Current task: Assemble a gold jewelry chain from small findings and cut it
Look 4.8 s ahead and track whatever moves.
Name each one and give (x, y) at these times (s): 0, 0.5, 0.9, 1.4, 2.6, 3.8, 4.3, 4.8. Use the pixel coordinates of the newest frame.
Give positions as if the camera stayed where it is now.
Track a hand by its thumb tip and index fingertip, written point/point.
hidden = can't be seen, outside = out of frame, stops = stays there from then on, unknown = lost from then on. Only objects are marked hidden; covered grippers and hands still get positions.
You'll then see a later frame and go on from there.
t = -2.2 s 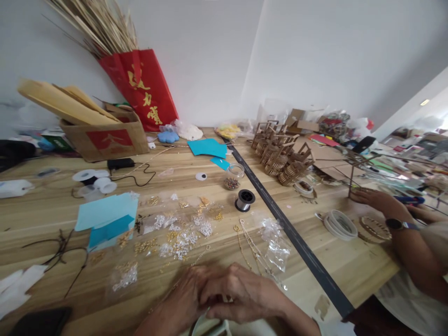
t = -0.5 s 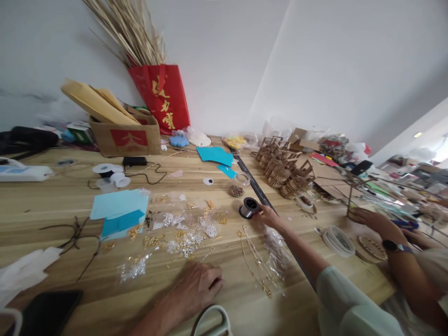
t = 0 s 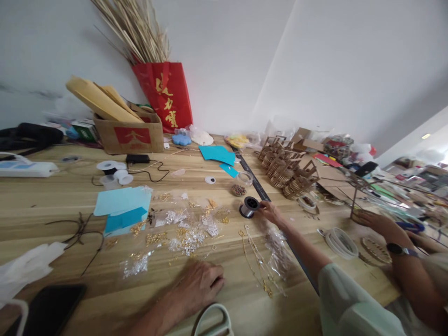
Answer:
thin gold chain with beads: (206, 256) (206, 256) (206, 256) (206, 256) (205, 256) (201, 264) (204, 262) (203, 260)
left hand: (220, 279)/(217, 289) (221, 280)/(217, 289) (221, 279)/(218, 289) (224, 273)/(221, 283) (206, 243)/(200, 259) (210, 246)/(208, 259) (215, 252)/(212, 265) (211, 248)/(209, 259)
right hand: (254, 208)/(254, 205) (234, 214)/(229, 212) (218, 220)/(217, 221) (228, 231)/(229, 237) (238, 260)/(231, 255) (217, 251)/(217, 257) (218, 257)/(216, 258) (222, 251)/(220, 256)

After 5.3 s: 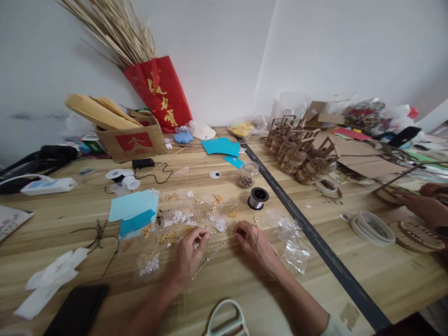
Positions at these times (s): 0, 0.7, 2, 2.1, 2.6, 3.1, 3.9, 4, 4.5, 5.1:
thin gold chain with beads: (197, 271) (195, 274) (191, 278) (191, 278) (191, 278) (191, 278) (191, 279) (190, 280) (190, 280) (181, 287)
left hand: (209, 233)/(210, 240) (213, 242)/(215, 245) (204, 244)/(208, 246) (204, 243)/(207, 246) (205, 241)/(209, 245) (214, 243)/(216, 243) (214, 245)/(215, 250) (214, 246)/(215, 251) (212, 245)/(215, 251) (202, 234)/(204, 235)
right hand: (238, 234)/(234, 236) (235, 239)/(234, 243) (234, 238)/(233, 242) (234, 238)/(234, 242) (235, 235)/(233, 238) (224, 246)/(222, 250) (221, 249)/(220, 253) (220, 250)/(219, 254) (221, 248)/(218, 254) (230, 234)/(228, 238)

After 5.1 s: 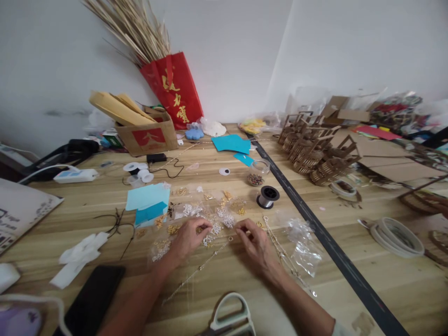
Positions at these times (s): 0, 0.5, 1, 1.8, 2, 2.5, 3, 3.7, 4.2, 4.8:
thin gold chain with beads: (198, 269) (198, 269) (198, 269) (198, 269) (198, 269) (192, 274) stops
left hand: (210, 228)/(212, 229) (204, 236)/(207, 239) (202, 241)/(207, 243) (194, 222)/(197, 224) (192, 227)/(196, 229) (194, 219)/(198, 220) (196, 219)/(202, 221) (196, 218)/(200, 217) (200, 221)/(204, 215) (207, 223)/(208, 225)
right hand: (238, 230)/(236, 233) (238, 231)/(235, 235) (230, 240)/(228, 245) stops

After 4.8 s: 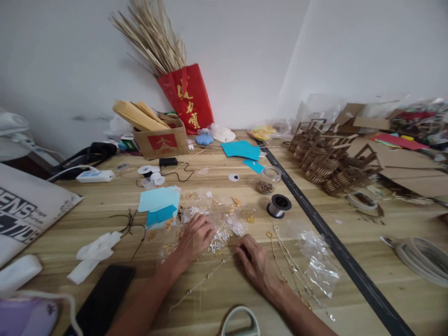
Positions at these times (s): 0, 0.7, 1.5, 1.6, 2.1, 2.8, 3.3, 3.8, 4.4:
left hand: (216, 229)/(217, 231) (230, 260)/(229, 264) (216, 274)/(218, 280) (217, 275)/(219, 282) (217, 271)/(218, 279) (213, 268)/(213, 275) (213, 268)/(213, 274) (213, 265)/(215, 270) unknown
right hand: (239, 247)/(237, 253) (238, 257)/(232, 259) (227, 265)/(228, 272) (225, 269)/(227, 278) (226, 276)/(229, 283) (229, 268)/(228, 280) (229, 268)/(226, 277) (231, 266)/(230, 273) (232, 261)/(234, 269)

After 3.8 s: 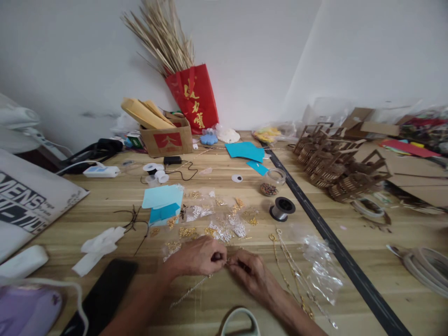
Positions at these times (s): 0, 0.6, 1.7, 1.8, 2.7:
right hand: (233, 266)/(231, 273) (234, 261)/(236, 270) (237, 257)/(237, 266) stops

